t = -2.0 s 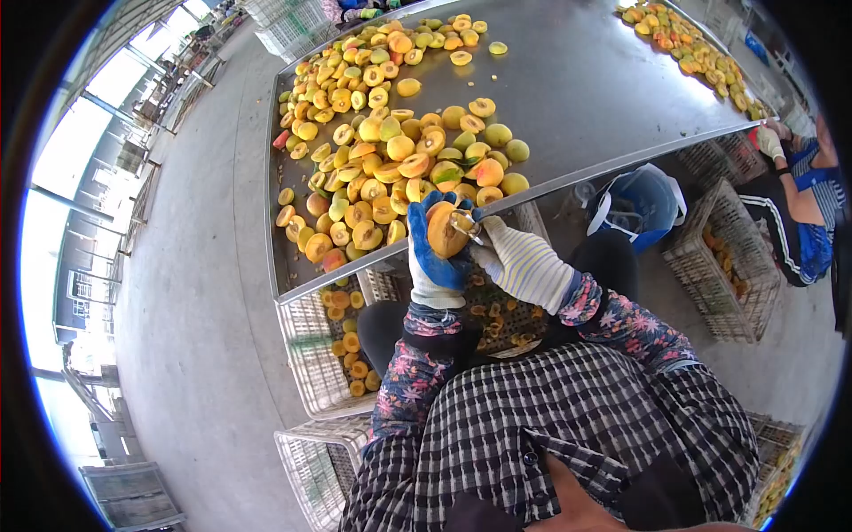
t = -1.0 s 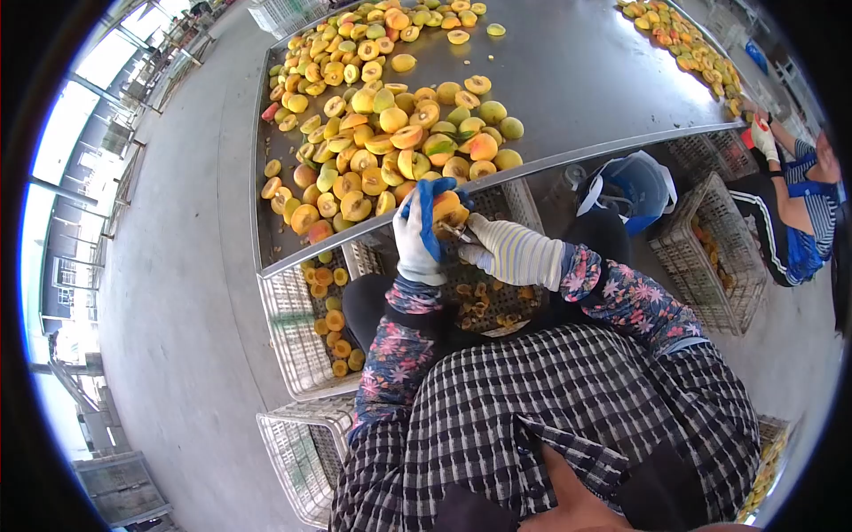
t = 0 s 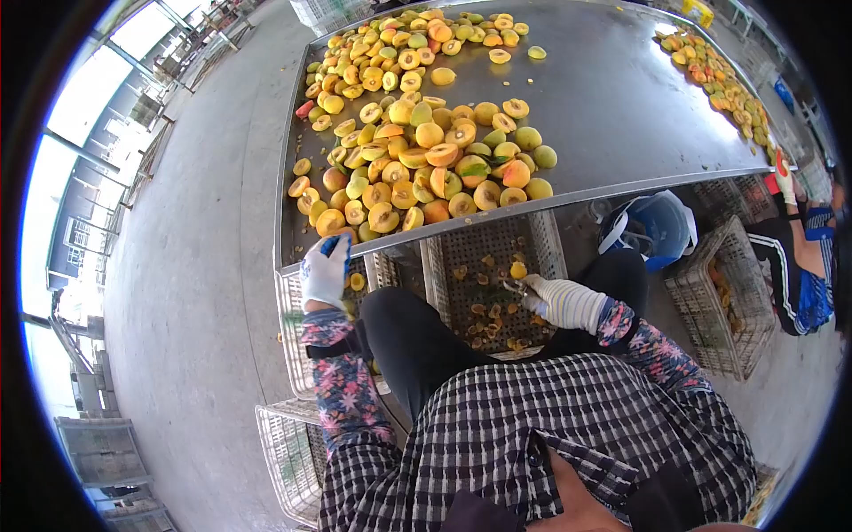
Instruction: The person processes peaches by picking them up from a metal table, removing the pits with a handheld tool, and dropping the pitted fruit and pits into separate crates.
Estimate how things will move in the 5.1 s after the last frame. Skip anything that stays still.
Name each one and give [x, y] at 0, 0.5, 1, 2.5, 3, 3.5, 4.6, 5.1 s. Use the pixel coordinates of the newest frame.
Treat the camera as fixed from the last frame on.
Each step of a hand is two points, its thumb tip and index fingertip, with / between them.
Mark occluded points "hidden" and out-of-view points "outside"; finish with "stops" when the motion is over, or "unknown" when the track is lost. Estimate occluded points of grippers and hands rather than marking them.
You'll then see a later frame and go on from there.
metal pitting tool: [515, 286] [514, 287] [513, 241] [495, 267] [517, 303] [512, 286] [475, 235] [487, 211]
orange peach half: hidden [431, 135] [440, 168] [486, 240] hidden hidden hidden hidden
yellow peach half: hidden hidden hidden hidden hidden [400, 173] [462, 223] [471, 209]
left hand: [347, 239]/[345, 240] [445, 141]/[417, 158] [442, 172]/[427, 142] [460, 202]/[486, 208] [348, 230]/[335, 226] [430, 189]/[411, 177] [421, 206]/[455, 199] [481, 220]/[473, 184]
right hand: [527, 300]/[524, 280] [525, 303]/[523, 279] [519, 268]/[523, 245] [507, 263]/[498, 290] [525, 313]/[517, 289] [527, 303]/[518, 273] [488, 261]/[480, 227] [485, 241]/[494, 211]

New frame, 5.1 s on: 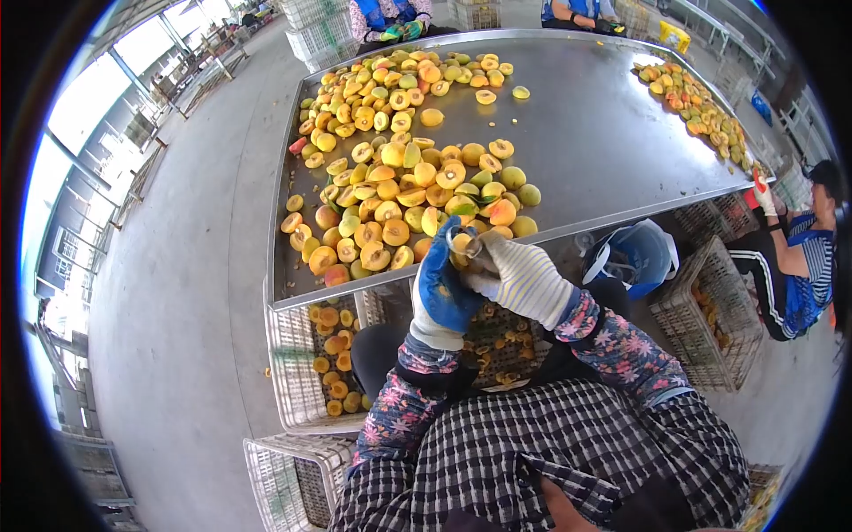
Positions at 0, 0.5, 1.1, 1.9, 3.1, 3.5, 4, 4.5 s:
metal pitting tool: [477, 249] [480, 265] [470, 286] [467, 296] [490, 314] [499, 322] [500, 303] [482, 244]
yellow peach half: [462, 247] [450, 266] [454, 280] [460, 280] [423, 293] hidden hidden hidden
orange peach half: hidden hidden hidden hidden hidden hidden [410, 220] [469, 241]
left hand: [472, 257]/[464, 224] [429, 252]/[447, 236] [435, 256]/[462, 258] [427, 244]/[458, 262] [404, 254]/[423, 271] [413, 219]/[401, 215] [394, 212]/[400, 203] [447, 228]/[463, 216]
right hand: [475, 277]/[483, 249] [487, 288]/[493, 262] [478, 300]/[487, 282] [471, 315]/[465, 300] [497, 320]/[495, 335] [507, 337]/[502, 325] [513, 318]/[506, 295] [492, 267]/[500, 246]

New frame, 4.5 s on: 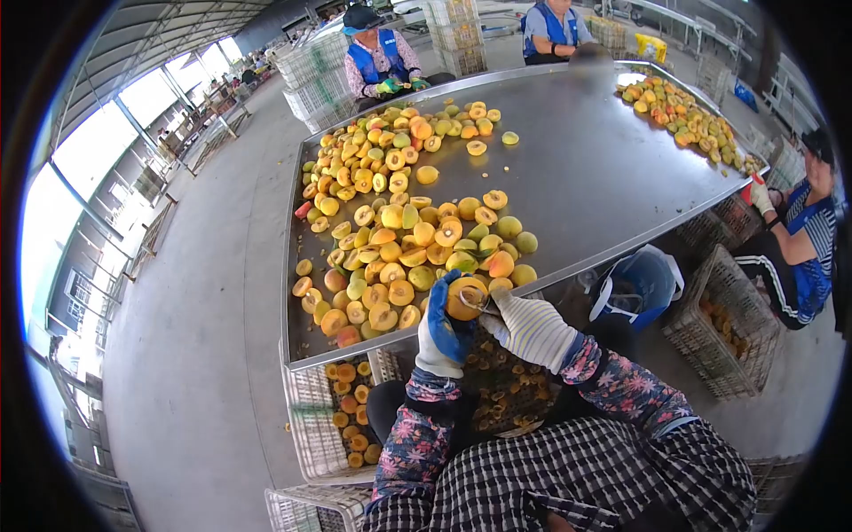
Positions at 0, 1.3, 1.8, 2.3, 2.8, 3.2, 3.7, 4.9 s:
metal pitting tool: [477, 301] [485, 339] [484, 343] [500, 364] [495, 376] [495, 353] [469, 319] [500, 355]
orange peach half: [465, 298] [467, 327] [480, 324] [406, 338] hidden hidden hidden hidden
yellow peach half: hidden hidden hidden hidden hidden [404, 272] [454, 307] hidden
left hand: [442, 288]/[457, 274] [464, 310]/[464, 298] [454, 302]/[478, 307] [393, 321]/[397, 314] [403, 290]/[383, 288] [416, 270]/[402, 262] [418, 293]/[447, 286] [473, 333]/[464, 337]
right hand: [487, 321]/[493, 300] [498, 352]/[486, 339] [485, 357]/[483, 371] [507, 376]/[501, 365] [512, 389]/[495, 369] [508, 371]/[505, 351] [478, 338]/[482, 314] [512, 371]/[507, 370]

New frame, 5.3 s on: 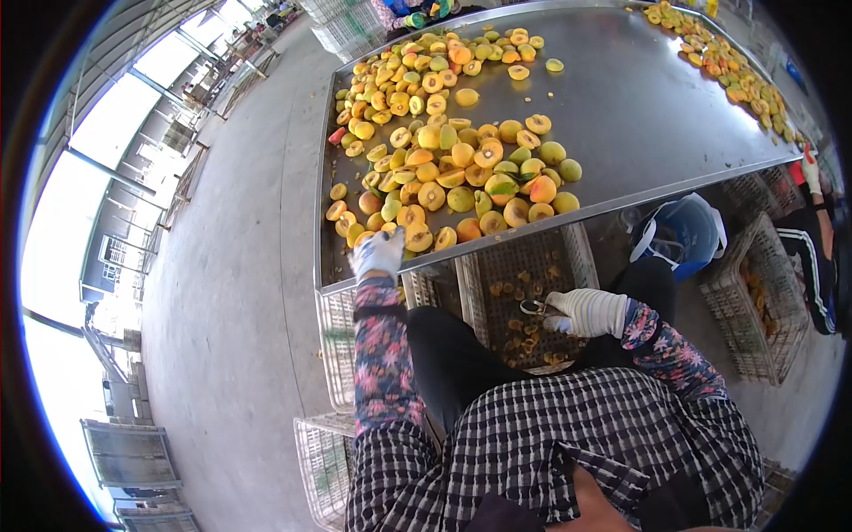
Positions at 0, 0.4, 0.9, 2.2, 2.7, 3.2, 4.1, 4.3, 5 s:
metal pitting tool: [534, 307] [535, 291] [530, 220] [502, 265] [506, 265] [504, 276] [551, 303] [542, 303] [509, 237]
yellow peach half: [418, 238] [429, 218] [495, 243] [474, 253] [480, 256] [492, 266] hidden hidden hidden
pale yellow peach half: [445, 238] [445, 238] [445, 238] [445, 238] [445, 238] [445, 238] [445, 238] [445, 238] [492, 246]
left hand: [403, 235]/[383, 241] [434, 211]/[422, 211] [464, 223]/[489, 202] [448, 239]/[473, 224] [451, 226]/[490, 227] [473, 222]/[505, 232] [405, 250]/[392, 246] [441, 226]/[431, 222] [479, 237]/[489, 218]
right hand: [549, 325]/[555, 312] [549, 309]/[554, 295] [522, 248]/[521, 224] [505, 278]/[495, 267] [513, 282]/[514, 272] [508, 279]/[512, 303] [559, 316]/[563, 299] [559, 319]/[563, 305] [510, 265]/[507, 246]

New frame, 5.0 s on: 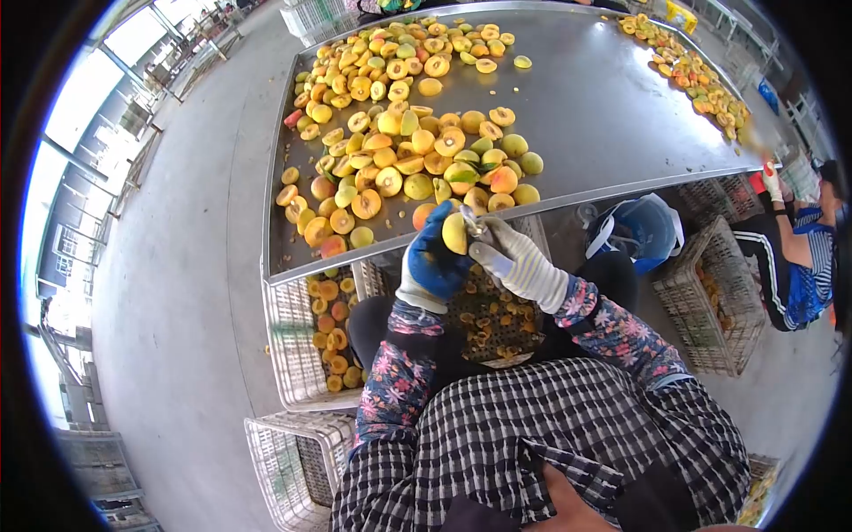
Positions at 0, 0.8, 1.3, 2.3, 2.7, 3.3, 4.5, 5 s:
metal pitting tool: [474, 223] [463, 257] [469, 258] [466, 277] [458, 273] [494, 280] [485, 278] [496, 251]
pale yellow peach half: [455, 233] [446, 251] [446, 252] [451, 261] [452, 260] hidden hidden hidden
left hand: [440, 223]/[452, 204] [410, 234]/[445, 221] [415, 237]/[444, 215] [423, 221]/[464, 237] [426, 214]/[459, 231] [419, 219]/[438, 242] [346, 307]/[347, 305] [364, 273]/[366, 256]
right hand: [475, 252]/[471, 233] [474, 276]/[478, 255] [473, 282]/[473, 270] [466, 280]/[469, 299] [465, 284]/[461, 298] [495, 295]/[500, 296] [492, 291]/[493, 273] [507, 272]/[504, 258]

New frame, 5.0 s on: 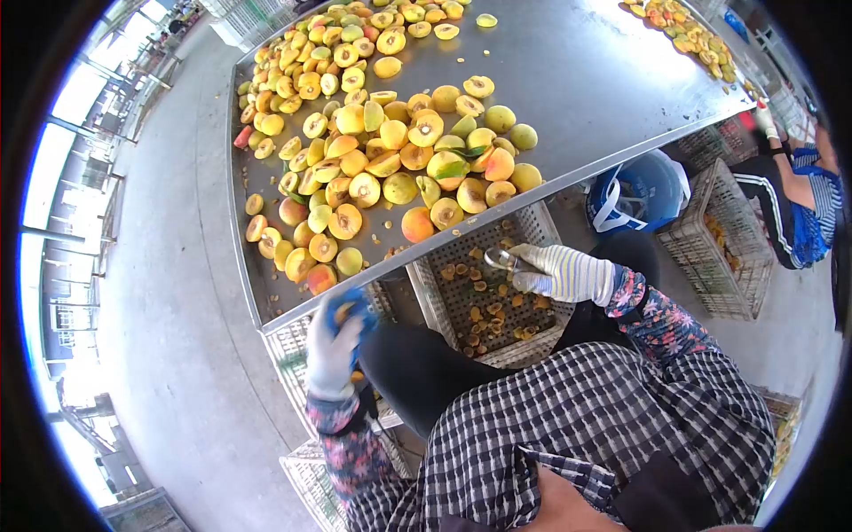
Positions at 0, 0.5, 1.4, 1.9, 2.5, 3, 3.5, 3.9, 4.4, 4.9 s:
metal pitting tool: [502, 259] [546, 261] [548, 259] [547, 263] [476, 261] [479, 277] [494, 284] [508, 284] [512, 273] [514, 274]
peach piece with green leaf: [449, 168] [455, 150] [506, 299] hidden hidden hidden hidden hidden hidden hidden
orange peach half: hidden hidden [442, 196] [415, 159] [462, 261] [466, 267] [482, 274] [491, 269] [496, 256] [505, 262]
left hand: [361, 317]/[359, 296] [463, 172]/[436, 147] [470, 274]/[463, 231] [448, 184]/[419, 161] [430, 245]/[463, 221] [411, 254]/[450, 235] [436, 253]/[469, 238] [461, 228]/[487, 234] [477, 218]/[491, 223] [489, 216]/[506, 229]
right hand: [519, 284]/[511, 263] [563, 285]/[552, 261] [559, 287]/[550, 262] [557, 290]/[550, 259] [494, 290]/[494, 262] [497, 303]/[498, 278] [508, 308]/[497, 294] [522, 297]/[514, 322] [523, 284]/[521, 304] [526, 288]/[525, 305]

